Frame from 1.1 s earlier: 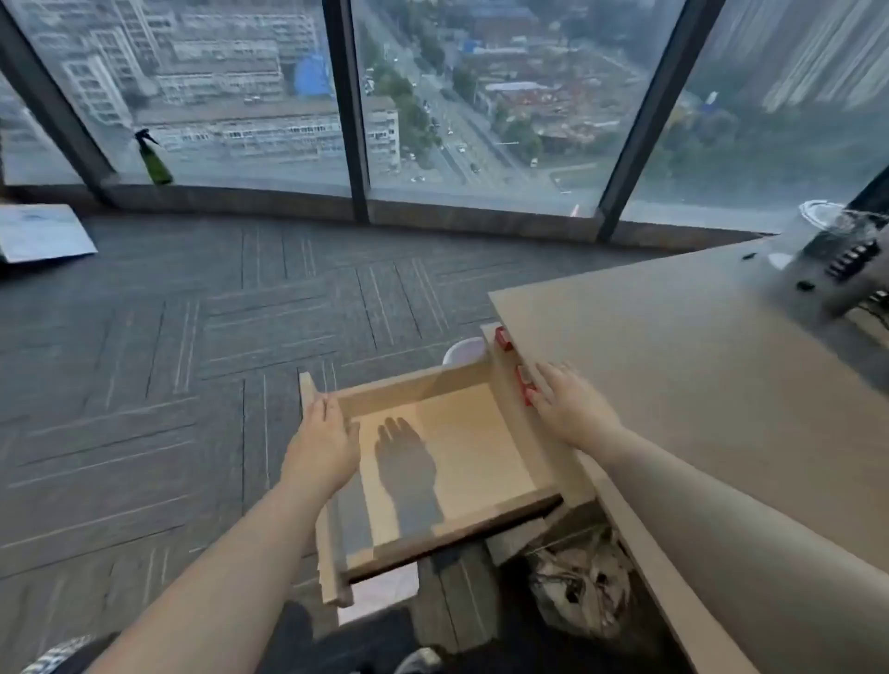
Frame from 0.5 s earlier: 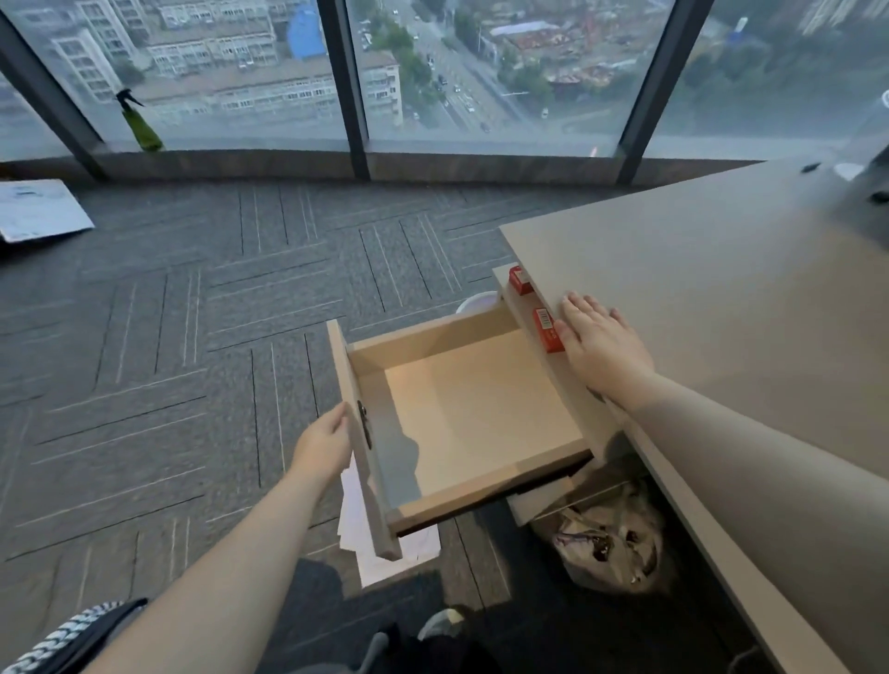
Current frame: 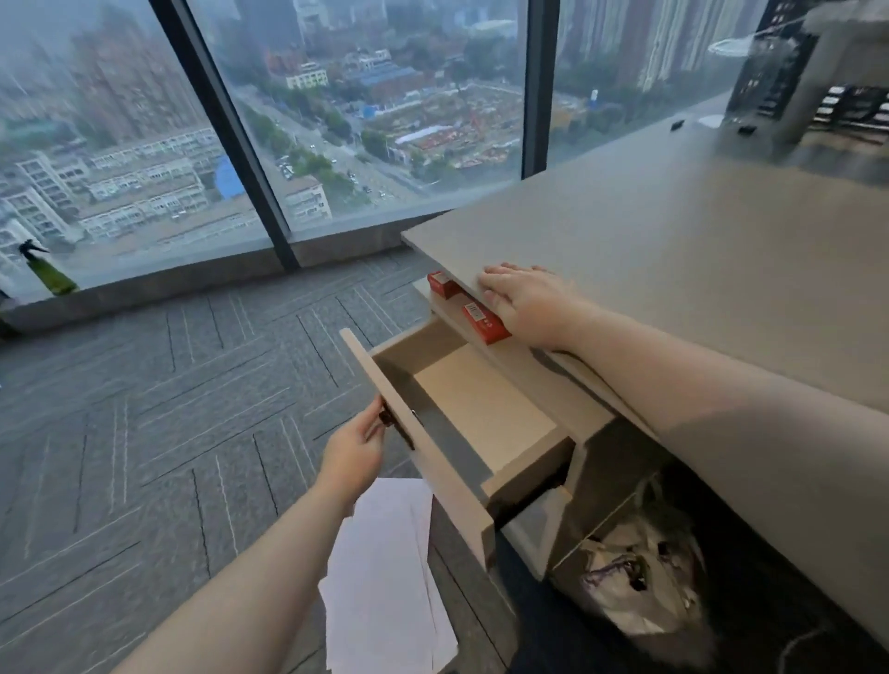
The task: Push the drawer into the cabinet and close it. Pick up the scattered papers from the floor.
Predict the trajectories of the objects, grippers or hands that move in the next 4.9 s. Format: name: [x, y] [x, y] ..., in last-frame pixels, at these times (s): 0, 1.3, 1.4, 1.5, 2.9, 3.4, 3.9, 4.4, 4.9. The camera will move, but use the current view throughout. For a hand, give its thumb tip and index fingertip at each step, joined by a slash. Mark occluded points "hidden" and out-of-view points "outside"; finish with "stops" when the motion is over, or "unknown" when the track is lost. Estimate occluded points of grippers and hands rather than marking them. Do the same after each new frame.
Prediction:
light wooden drawer with black lock: [451, 424] [500, 392] [501, 393] [500, 393] [497, 380] stops
stack of white papers: [382, 577] [382, 577] [382, 577] [382, 577] [382, 577] [382, 577] [347, 564] [358, 569] [355, 520]
left hand: [378, 424]/[381, 390] [464, 368]/[465, 362] [464, 367]/[466, 362] [464, 366]/[464, 366] [422, 388]/[419, 372] [340, 527]/[332, 520] [352, 585]/[333, 585] [358, 594]/[322, 611] [357, 554]/[351, 548]
right hand: [483, 290]/[471, 275] [479, 281]/[468, 266] [480, 281]/[469, 265] [480, 281]/[468, 266] [458, 290]/[459, 280] [355, 465]/[359, 457] [407, 569]/[424, 560] [408, 586]/[434, 572] [412, 553]/[418, 545]

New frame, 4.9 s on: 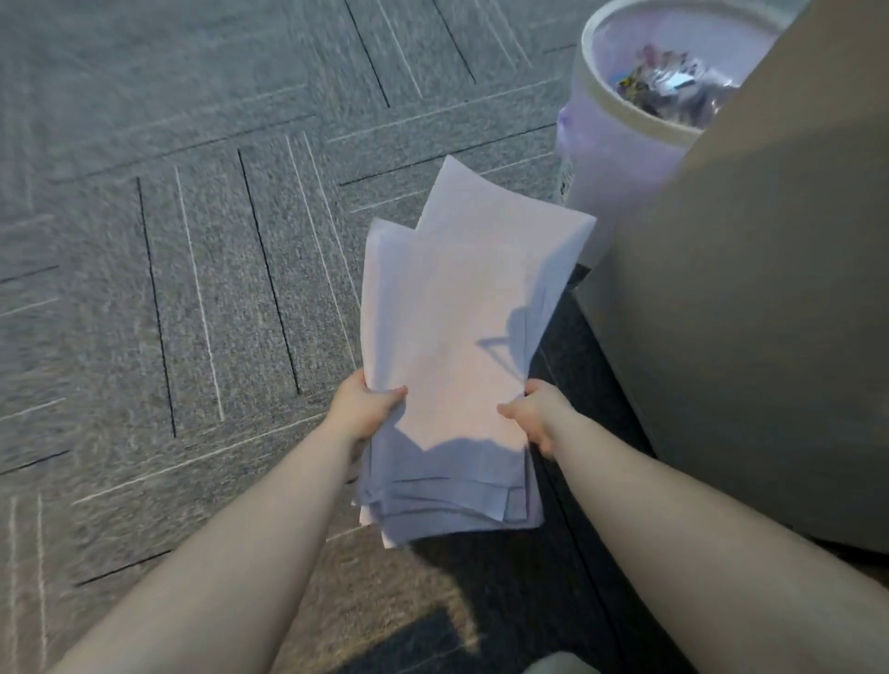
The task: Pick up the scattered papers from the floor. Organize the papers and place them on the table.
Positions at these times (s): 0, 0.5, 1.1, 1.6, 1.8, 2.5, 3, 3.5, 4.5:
left hand: [405, 393]/[393, 378] [343, 110]/[325, 91] unknown
right hand: [496, 413]/[501, 400] [531, 164]/[540, 149] unknown

